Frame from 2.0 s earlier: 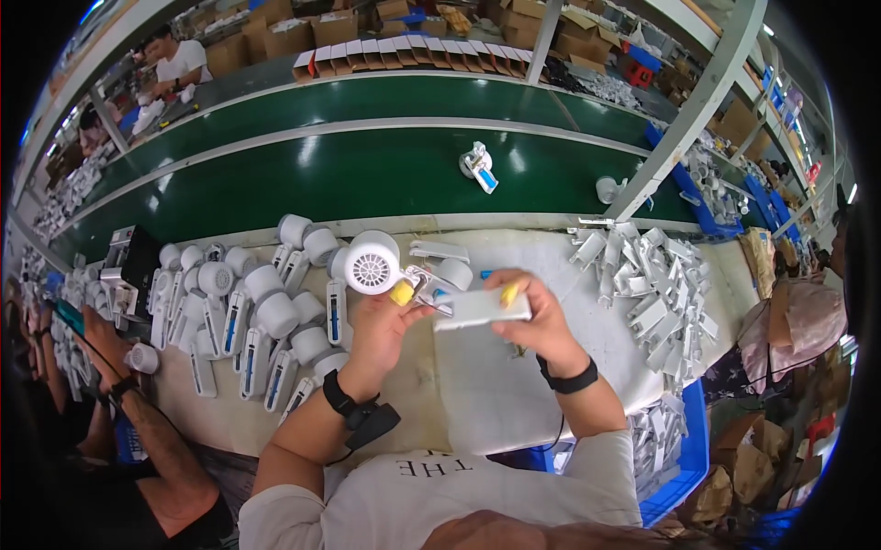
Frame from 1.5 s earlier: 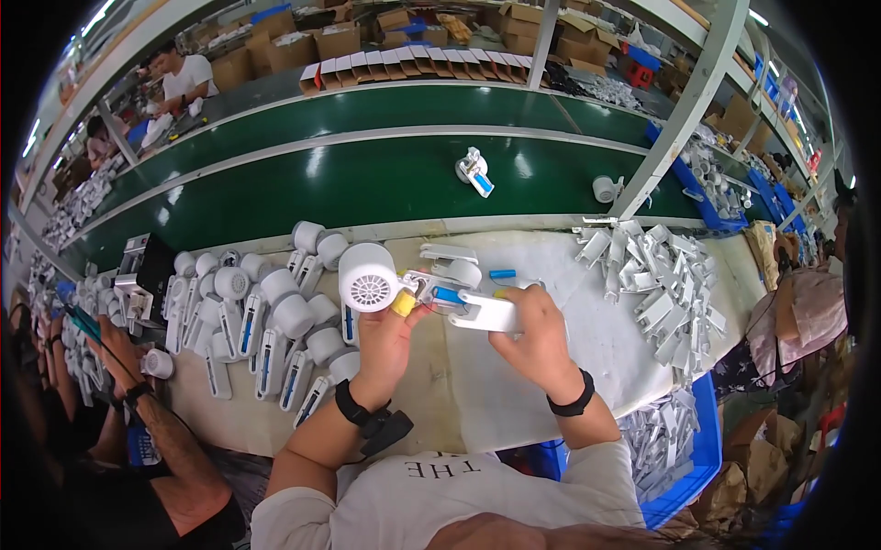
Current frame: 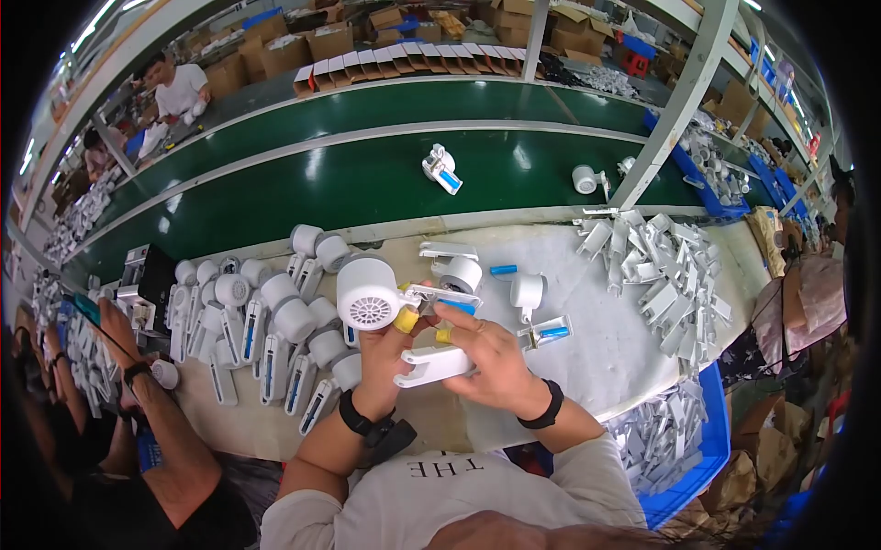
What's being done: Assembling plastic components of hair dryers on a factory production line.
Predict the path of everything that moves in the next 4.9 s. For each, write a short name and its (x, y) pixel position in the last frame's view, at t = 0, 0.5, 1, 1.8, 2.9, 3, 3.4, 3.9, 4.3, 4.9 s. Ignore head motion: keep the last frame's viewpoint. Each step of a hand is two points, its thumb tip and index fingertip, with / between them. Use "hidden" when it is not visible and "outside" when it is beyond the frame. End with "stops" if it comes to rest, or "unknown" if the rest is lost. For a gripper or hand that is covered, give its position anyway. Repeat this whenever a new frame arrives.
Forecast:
white hair dryer with blue battery: (395, 297) (401, 310) (387, 297) (369, 306) (299, 300) (304, 293) (344, 300) (325, 288) (336, 291) (346, 293)
white plastic handle cover: (436, 364) (433, 359) (450, 325) (420, 321) (352, 302) (356, 299) (384, 300) (493, 274) (409, 338) (382, 356)
left hand: (407, 313)/(413, 287) (415, 342)/(407, 296) (396, 306)/(395, 282) (382, 311)/(380, 289) (310, 300)/(314, 271) (313, 292)/(321, 266) (359, 296)/(350, 269) (323, 291)/(335, 264) (337, 294)/(349, 269) (341, 302)/(367, 279)
right hand: (446, 370)/(447, 336) (451, 367)/(446, 332) (466, 337)/(466, 294) (437, 337)/(433, 320) (372, 329)/(373, 299) (376, 337)/(377, 297) (401, 317)/(393, 268) (467, 299)/(480, 251) (411, 350)/(422, 305) (388, 361)/(389, 322)

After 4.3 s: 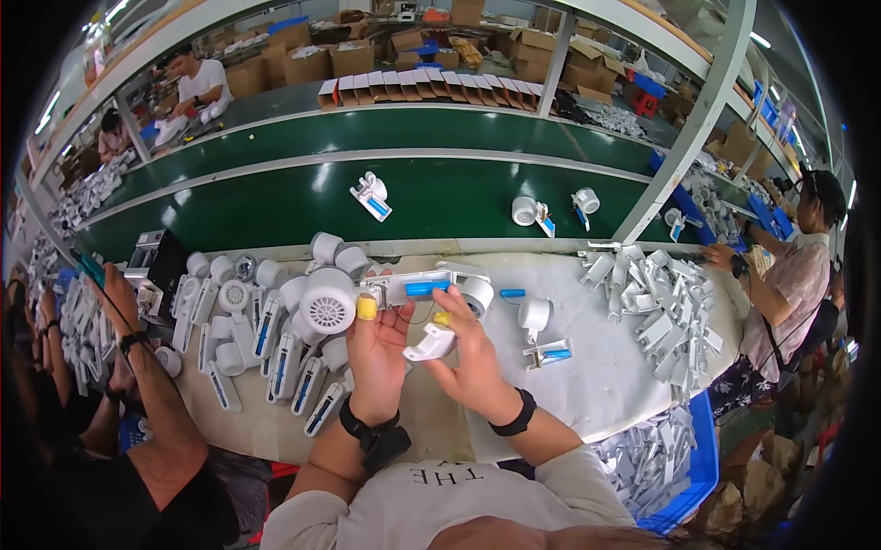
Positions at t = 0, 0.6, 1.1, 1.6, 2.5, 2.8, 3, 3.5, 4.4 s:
white hair dryer with blue battery: (363, 294) (392, 295) (376, 298) (391, 309) (386, 308) (354, 299) (283, 298) (173, 282) (165, 302)
white plastic handle cover: (431, 344) (404, 359) (459, 319) (433, 323) (432, 324) (420, 314) (375, 308) (210, 306) (179, 312)
white hair dryer with blue battery: (370, 195) (370, 195) (370, 195) (370, 195) (370, 195) (370, 195) (370, 195) (370, 195) (269, 190)
left hand: (362, 298)/(374, 277) (367, 306)/(393, 286) (363, 310)/(374, 280) (394, 320)/(395, 290) (386, 319)/(394, 293) (381, 302)/(394, 284) (334, 295)/(346, 272) (191, 288)/(198, 278) (224, 271)/(214, 258)
right hand: (427, 357)/(443, 315) (405, 366)/(413, 327) (475, 333)/(474, 293) (455, 337)/(449, 294) (449, 339)/(456, 322) (437, 332)/(453, 330) (396, 348)/(394, 322) (318, 225)/(322, 216) (352, 205)/(357, 211)

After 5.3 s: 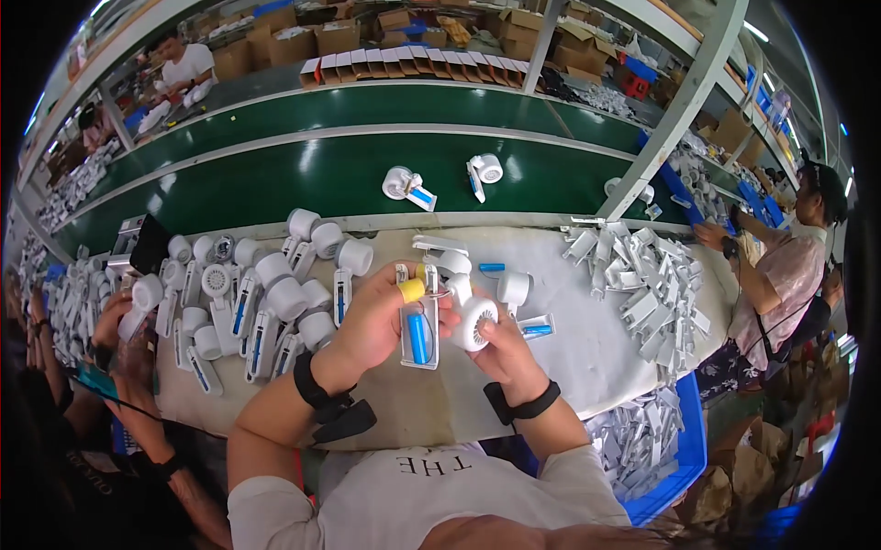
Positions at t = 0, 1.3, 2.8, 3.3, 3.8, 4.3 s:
white hair dryer with blue battery: (443, 316) (448, 292) (440, 285) (437, 284) (403, 286) (412, 292)
white plastic handle cover: hidden hidden (640, 309) (564, 294) (436, 299) (472, 312)
left hand: (415, 279)/(433, 279) (427, 313)/(419, 300) (430, 289)/(445, 288) (442, 295)/(448, 280) (421, 294)/(415, 277) (435, 313)/(425, 270)
right hand: (494, 330)/(469, 276) (475, 321)/(485, 255) (645, 318)/(635, 295) (558, 314)/(572, 278) (439, 315)/(448, 271) (483, 340)/(479, 297)

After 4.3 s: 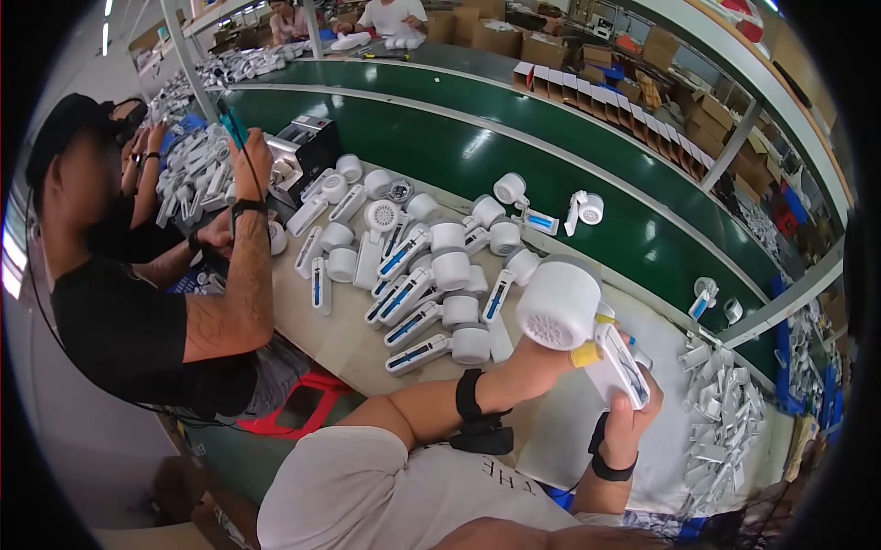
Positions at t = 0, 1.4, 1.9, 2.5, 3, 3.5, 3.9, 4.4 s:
white hair dryer with blue battery: (581, 327) (425, 185) (350, 179) hidden hidden hidden hidden hidden
white plastic handle cover: (618, 368) (428, 228) hidden hidden hidden hidden hidden hidden
white hair dryer with blue battery: (523, 202) (523, 202) (523, 202) (506, 181) (548, 176) (607, 340) (569, 333) (569, 333)
white hair dryer with blue battery: (584, 210) (584, 210) (542, 197) (646, 280) (627, 308) stops
left hand: (596, 354)/(604, 315) (420, 195)/(419, 178) (349, 206)/(338, 195) (496, 207)/(504, 195) (523, 166)/(536, 161) (577, 337)/(596, 351) (609, 527)/(603, 511) (602, 531)/(597, 503)
right hand: (613, 396)/(620, 359) (526, 297)/(530, 282) (547, 199)/(535, 190) (642, 307)/(640, 273) (652, 394)/(681, 363) outside outside (599, 539)/(599, 545)

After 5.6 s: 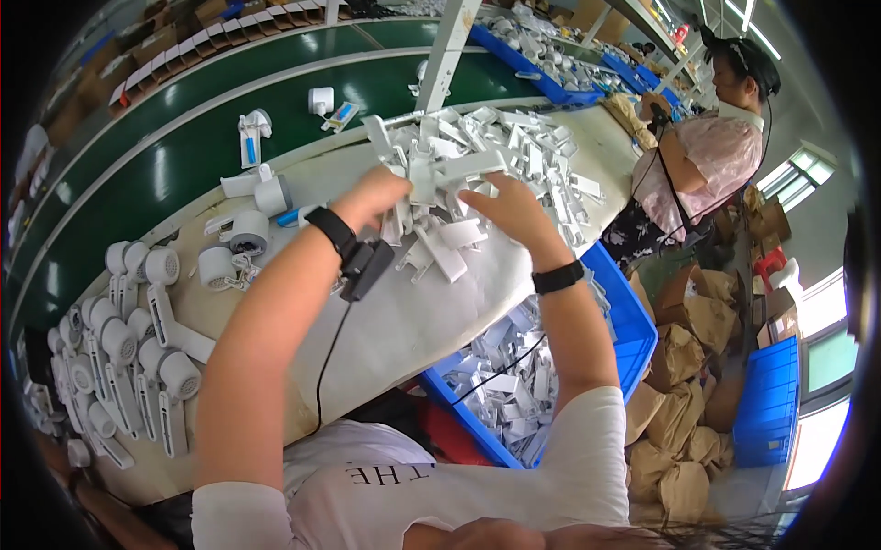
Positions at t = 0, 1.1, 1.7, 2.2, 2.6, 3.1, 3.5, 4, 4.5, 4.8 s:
white hair dryer with blue battery: (252, 137) (252, 137) (252, 137) (252, 137) (252, 137) (165, 172) (142, 158) (113, 334) (125, 364) (124, 345)
bunch of white plastic covers: (438, 192) (433, 216) (433, 216) (433, 216) hidden hidden hidden hidden hidden hidden
bunch of white plastic covers: hidden (513, 364) (598, 327) (498, 171) (458, 158) (444, 160) stops
left hand: (408, 187)/(405, 193) (505, 381)/(493, 345) (578, 368)/(592, 320) (492, 195)/(480, 151) (442, 176)/(408, 135) (196, 175)/(176, 176) (188, 147)/(188, 138) (177, 258)/(212, 248) (210, 322)/(220, 284) (215, 293)/(227, 286)
right hand: (466, 197)/(481, 182) (521, 355)/(506, 360) (615, 337)/(593, 321) (520, 146)/(519, 144) (482, 146)/(494, 137) (250, 194)/(240, 175) (265, 208)/(255, 164) (280, 297)/(276, 217) (290, 291)/(284, 221) (283, 294)/(277, 211)

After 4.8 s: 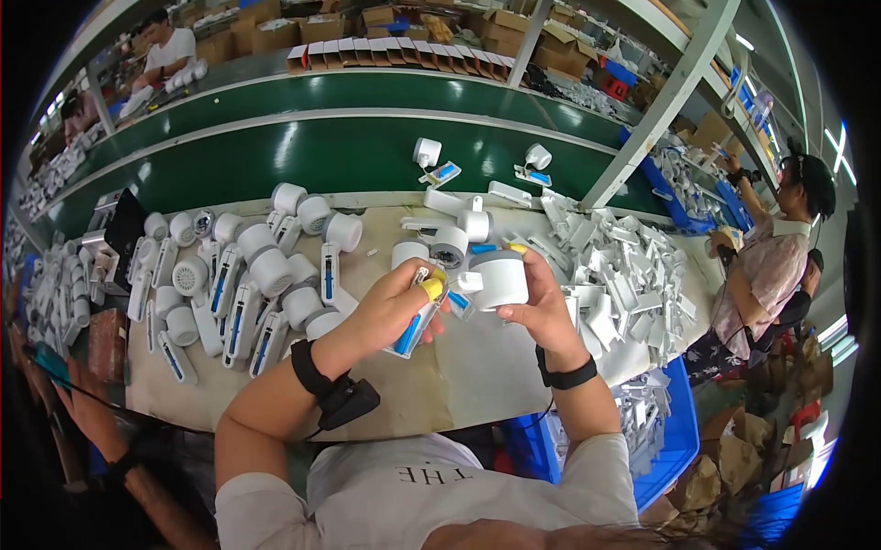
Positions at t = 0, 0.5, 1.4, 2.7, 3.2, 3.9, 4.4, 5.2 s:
white hair dryer with blue battery: (458, 289) (465, 292) (426, 284) (376, 302) (385, 301) (374, 299) (375, 307) (373, 299)
white plastic handle cover: hidden hidden hidden (563, 364) (488, 351) (419, 373) (421, 331) (423, 329)
left hand: (436, 286)/(441, 284) (437, 312)/(435, 292) (427, 299)/(436, 297) (378, 306)/(395, 291) (386, 310)/(397, 293) (374, 310)/(388, 288) (383, 319)/(385, 294) (383, 312)/(384, 285)
right hand: (498, 312)/(508, 247) (493, 319)/(507, 250) (448, 278)/(439, 239) (565, 375)/(579, 358) (483, 377)/(496, 330) (446, 368)/(433, 351) (439, 351)/(438, 296) (431, 359)/(437, 346)

